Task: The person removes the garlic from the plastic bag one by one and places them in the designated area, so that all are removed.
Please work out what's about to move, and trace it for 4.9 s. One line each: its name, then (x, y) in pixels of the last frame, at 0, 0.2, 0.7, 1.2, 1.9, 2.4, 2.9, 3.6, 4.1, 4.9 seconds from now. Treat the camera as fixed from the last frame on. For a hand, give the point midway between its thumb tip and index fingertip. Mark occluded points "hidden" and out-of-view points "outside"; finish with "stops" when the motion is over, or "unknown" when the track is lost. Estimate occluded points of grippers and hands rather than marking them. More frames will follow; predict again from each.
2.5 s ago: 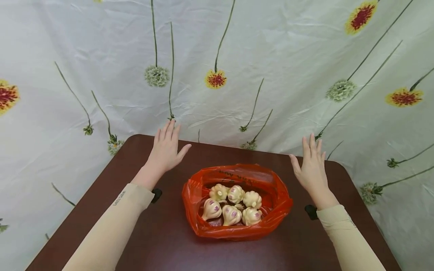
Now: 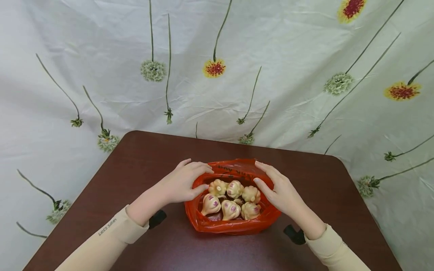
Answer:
white garlic bulb with purple streaks: (250, 211) (250, 211) (250, 211) (250, 211) (250, 210) (249, 211) (249, 212) (253, 210) (259, 198) (302, 181)
left hand: (202, 179) (202, 185) (202, 190) (201, 189) stops
right hand: (246, 172) (240, 179) (236, 194) (239, 203) (239, 207) (238, 208) (237, 211) (241, 208) (247, 196) (291, 179)

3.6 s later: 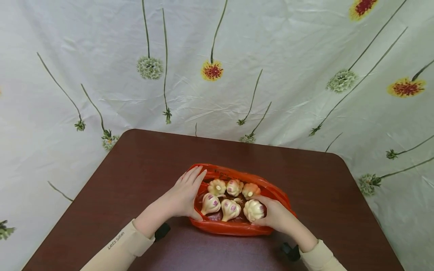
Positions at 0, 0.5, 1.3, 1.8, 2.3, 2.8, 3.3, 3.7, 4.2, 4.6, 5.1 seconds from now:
white garlic bulb with purple streaks: (254, 211) (261, 200) (305, 181) (295, 192) (293, 195) stops
right hand: (243, 210) (249, 198) (293, 179) (285, 191) (282, 193) (285, 173) (264, 169) (248, 176) (239, 188) (239, 192) (240, 195)

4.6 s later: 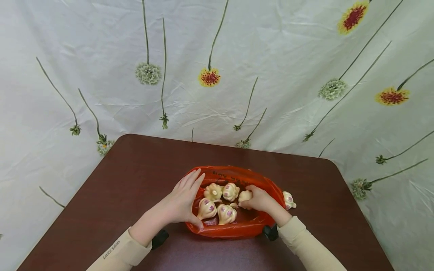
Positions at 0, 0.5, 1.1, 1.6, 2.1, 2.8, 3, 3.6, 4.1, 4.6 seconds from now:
white garlic bulb with purple streaks: (245, 198) (246, 201) (252, 188) (278, 172) (304, 180) (301, 195) (299, 196) (300, 201) stops
right hand: (235, 196) (235, 199) (240, 184) (266, 166) (293, 175) (291, 193) (291, 193) (296, 190) (287, 165) (247, 161)

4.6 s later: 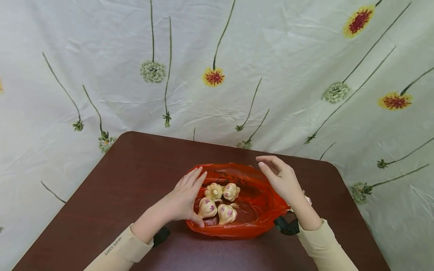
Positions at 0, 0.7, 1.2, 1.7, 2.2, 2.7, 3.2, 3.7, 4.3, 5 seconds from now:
white garlic bulb with purple streaks: (227, 214) (227, 214) (227, 213) (225, 213) (227, 213) (238, 196) (262, 182) (294, 178) (308, 201) (295, 218)
right hand: (249, 162) (215, 193) (216, 210) (215, 212) (216, 214) (229, 193) (253, 179) (285, 173) (299, 197) (286, 213)

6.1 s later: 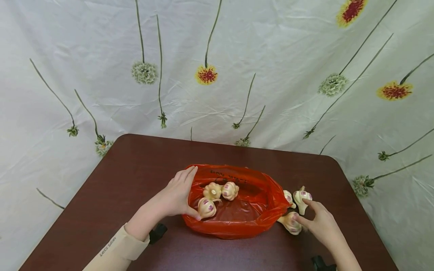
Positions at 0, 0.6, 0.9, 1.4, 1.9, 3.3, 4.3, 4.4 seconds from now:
white garlic bulb with purple streaks: (230, 190) (230, 190) (230, 190) (230, 190) (229, 191) (227, 194) (262, 173) (267, 173)
right hand: (288, 207) (260, 177) (237, 168) (221, 179) (218, 187) (218, 197) (249, 170) (254, 169)

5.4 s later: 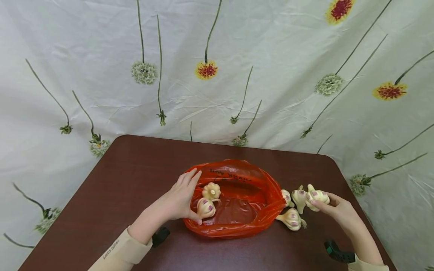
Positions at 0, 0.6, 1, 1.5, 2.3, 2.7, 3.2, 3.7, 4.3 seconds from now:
white garlic bulb with purple streaks: (317, 199) (316, 215) (311, 219) stops
right hand: (306, 195) (306, 211) (301, 215) (303, 210) (293, 185) (265, 171) (229, 170) (206, 182) (202, 191)

